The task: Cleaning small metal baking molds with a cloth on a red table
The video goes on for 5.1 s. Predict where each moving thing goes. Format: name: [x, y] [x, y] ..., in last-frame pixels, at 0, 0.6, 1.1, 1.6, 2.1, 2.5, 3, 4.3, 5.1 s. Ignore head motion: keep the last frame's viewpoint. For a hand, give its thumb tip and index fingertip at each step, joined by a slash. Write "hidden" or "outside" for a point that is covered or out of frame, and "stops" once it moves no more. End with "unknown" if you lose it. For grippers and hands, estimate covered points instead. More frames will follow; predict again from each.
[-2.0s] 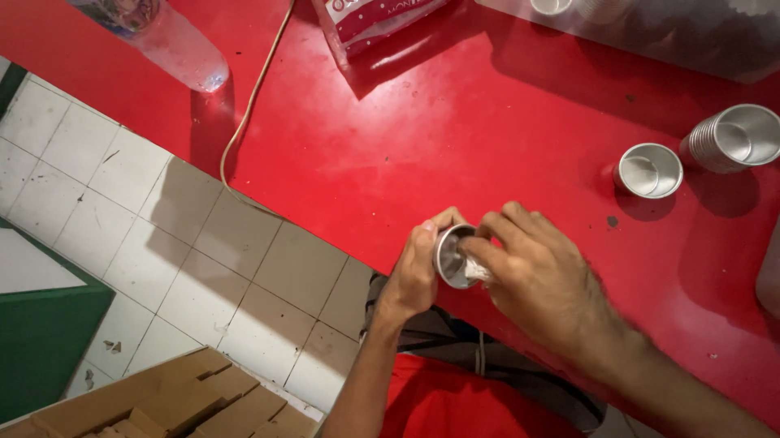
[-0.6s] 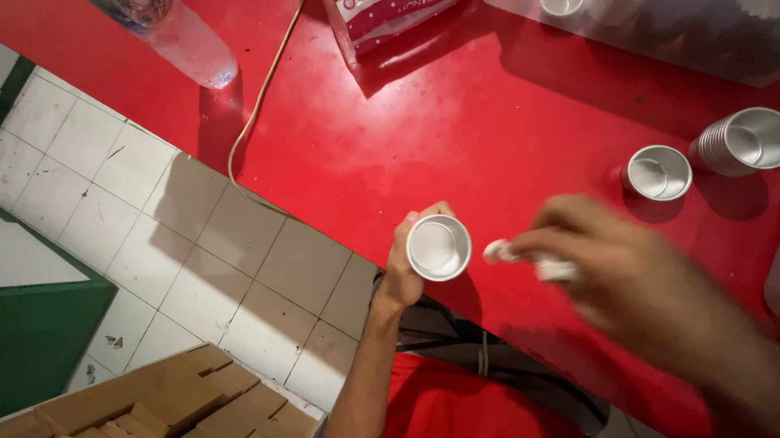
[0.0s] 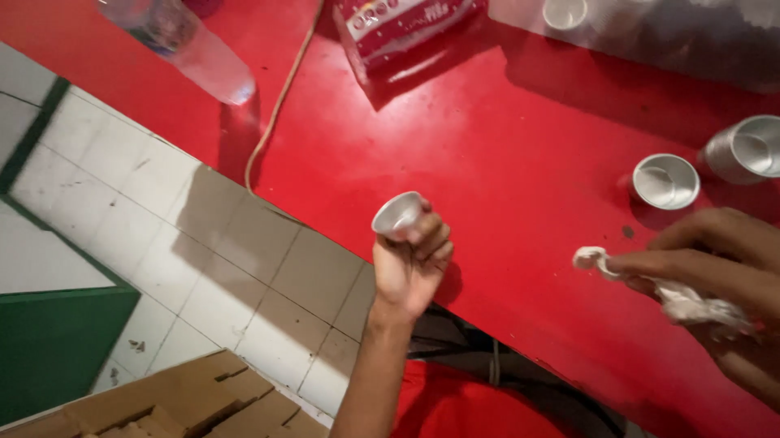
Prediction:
crumpled white cloth: [676, 298] [640, 290] [538, 310] [729, 295] [693, 311] [710, 314] [718, 307] outside outside
smooth round metal mold: [400, 215] [466, 242] [482, 249] [569, 252] [660, 254] [678, 262] [668, 251] outside outside
left hand: [407, 216]/[418, 224] [435, 243]/[492, 230] [455, 268]/[465, 260] [550, 270]/[531, 225] [638, 290]/[624, 199] [657, 297]/[633, 221] [649, 277]/[632, 204] outside outside
right hand: [678, 305]/[609, 257] [645, 303]/[585, 254] [558, 304]/[516, 301] [705, 306]/[681, 278] [713, 327]/[640, 289] [730, 325]/[651, 301] [740, 317]/[673, 305] outside/[747, 263] [762, 323]/[741, 242]

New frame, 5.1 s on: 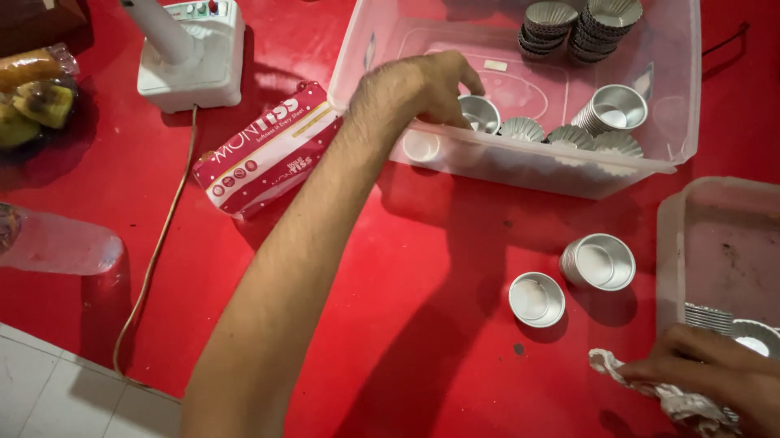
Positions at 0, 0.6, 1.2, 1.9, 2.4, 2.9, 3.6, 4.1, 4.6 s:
crumpled white cloth: [674, 399] [690, 399] [701, 409] [711, 412] [728, 429] [748, 379] [731, 372] [739, 385] [751, 404]
smooth round metal mold: [536, 299] [536, 299] [536, 299] [536, 299] [537, 295] [469, 350] [458, 387] stops
left hand: [465, 135]/[482, 91] [468, 94]/[493, 98] [480, 106]/[460, 137] [497, 125]/[506, 95] [532, 338]/[530, 256] [474, 382]/[456, 324] [471, 417]/[445, 361] [473, 420]/[448, 365] [466, 415]/[452, 362]
right hand: outside/[614, 359] [673, 407]/[627, 364] [678, 430]/[634, 383] [709, 434]/[646, 378] outside/[660, 399] [732, 375]/[679, 356] [714, 367]/[667, 349] unknown

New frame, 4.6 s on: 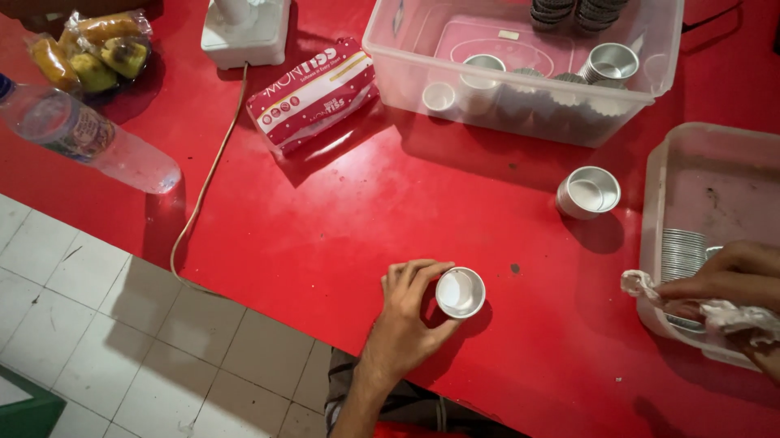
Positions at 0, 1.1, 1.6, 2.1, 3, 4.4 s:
crumpled white cloth: [714, 313] [632, 276] [553, 265] [581, 262] [622, 267] [647, 287]
small fluted metal mold: [439, 97] [439, 97] [439, 97] [476, 78] [562, 34] [606, 91]
left hand: [461, 317]/[451, 267] [456, 177]/[458, 147] [432, 16]/[436, 23] [442, 84]/[427, 85] [539, 20]/[562, 26] [590, 78]/[607, 81]
right hand: [719, 313]/[668, 289] [625, 282]/[587, 251] [579, 284]/[524, 246] [578, 291]/[555, 231] [615, 292]/[591, 233] [669, 310]/[642, 266]

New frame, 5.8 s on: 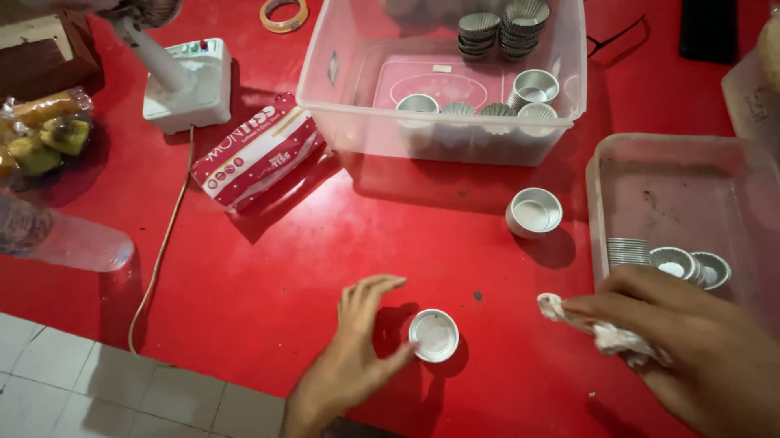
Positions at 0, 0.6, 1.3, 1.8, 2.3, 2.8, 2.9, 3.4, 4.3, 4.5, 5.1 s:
crumpled white cloth: [606, 335] [528, 351] [480, 383] [476, 372] [457, 370] [447, 362] [444, 362] [482, 361] [483, 354] [451, 366] [470, 351]
smooth round metal mold: [433, 336] [433, 339] [433, 346] [436, 351] [438, 357] [433, 355] [436, 355] [435, 352] [431, 349] stops
left hand: [418, 342]/[407, 284] [441, 370]/[424, 315] [439, 373]/[424, 323] [444, 378]/[430, 326] [443, 381]/[435, 330] [435, 380]/[430, 330] [432, 380]/[434, 331] [437, 376]/[428, 330] [432, 363]/[424, 325] [435, 369]/[423, 329] [430, 373]/[418, 328]
right hand: [632, 341]/[571, 310] [544, 366]/[490, 340] [464, 387]/[450, 368] [455, 372]/[451, 358] [455, 382]/[429, 364] [456, 359]/[453, 347] [461, 356]/[463, 353] [467, 361]/[463, 353] [457, 363]/[446, 345] [454, 352]/[427, 339] [474, 366]/[451, 344]

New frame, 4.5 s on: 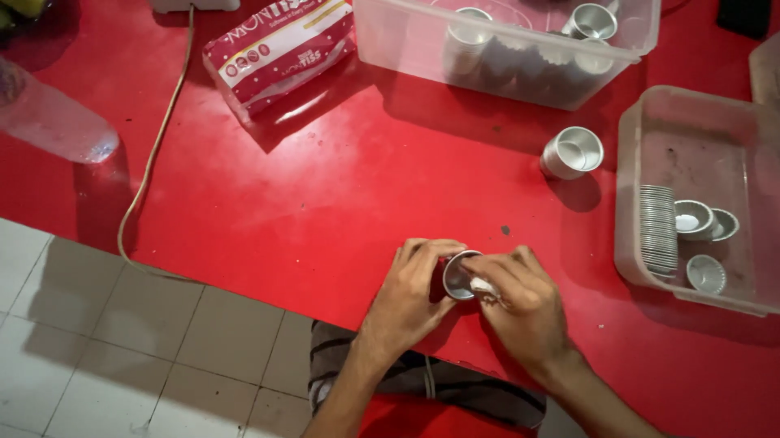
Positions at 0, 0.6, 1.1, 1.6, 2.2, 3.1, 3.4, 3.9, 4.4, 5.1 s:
crumpled white cloth: [484, 288] [503, 276] [474, 293] [503, 286] [481, 296] [510, 274] [466, 275] [492, 274] [501, 286] [461, 308]
smooth round metal mold: [464, 275] [462, 271] [465, 271] [468, 274] [469, 274] [465, 269] [458, 267] [461, 268] [455, 260] [459, 262]
left hand: [467, 290]/[461, 250] [462, 294]/[456, 249] [459, 290]/[461, 246] [470, 295]/[465, 253] [468, 297]/[466, 250] [457, 294]/[459, 250] [446, 291]/[451, 249] [467, 291]/[455, 247] [455, 282]/[443, 242] [448, 281]/[447, 244]
right hand: [486, 277]/[463, 261] [503, 291]/[487, 268] [482, 292]/[458, 264] [490, 287]/[477, 267] [491, 300]/[465, 286] [478, 275]/[479, 260] [461, 285]/[445, 266] [484, 288]/[470, 272] [474, 288]/[478, 281] [435, 304]/[432, 299]

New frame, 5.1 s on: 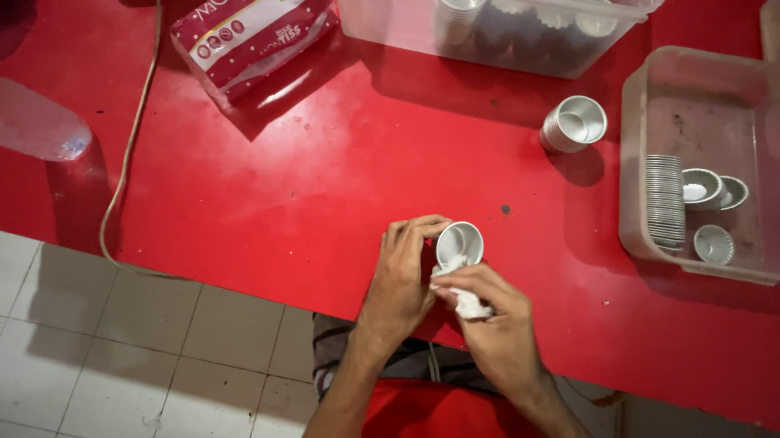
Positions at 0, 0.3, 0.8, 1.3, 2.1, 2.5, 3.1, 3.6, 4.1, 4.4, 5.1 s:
crumpled white cloth: [463, 294] [484, 279] [515, 271] [501, 305] [539, 262] [532, 260] [543, 253] [547, 256] [478, 257] [493, 237] [464, 257]
left hand: [449, 267]/[446, 229] [461, 268]/[452, 237] [460, 268]/[440, 226] [461, 272]/[444, 235] [461, 272]/[433, 224] [458, 270]/[434, 226] [462, 272]/[436, 225] [465, 276]/[442, 222] [448, 267]/[434, 218] [460, 273]/[436, 215] [449, 260]/[429, 220]
right hand: [436, 292]/[432, 287] [493, 285]/[466, 253] [482, 262]/[483, 251] [489, 297]/[471, 275] [519, 276]/[526, 239] [535, 316]/[526, 251] [540, 270]/[528, 249] [532, 269]/[536, 248] [486, 264]/[480, 238] [486, 236]/[487, 224] [461, 280]/[449, 266]

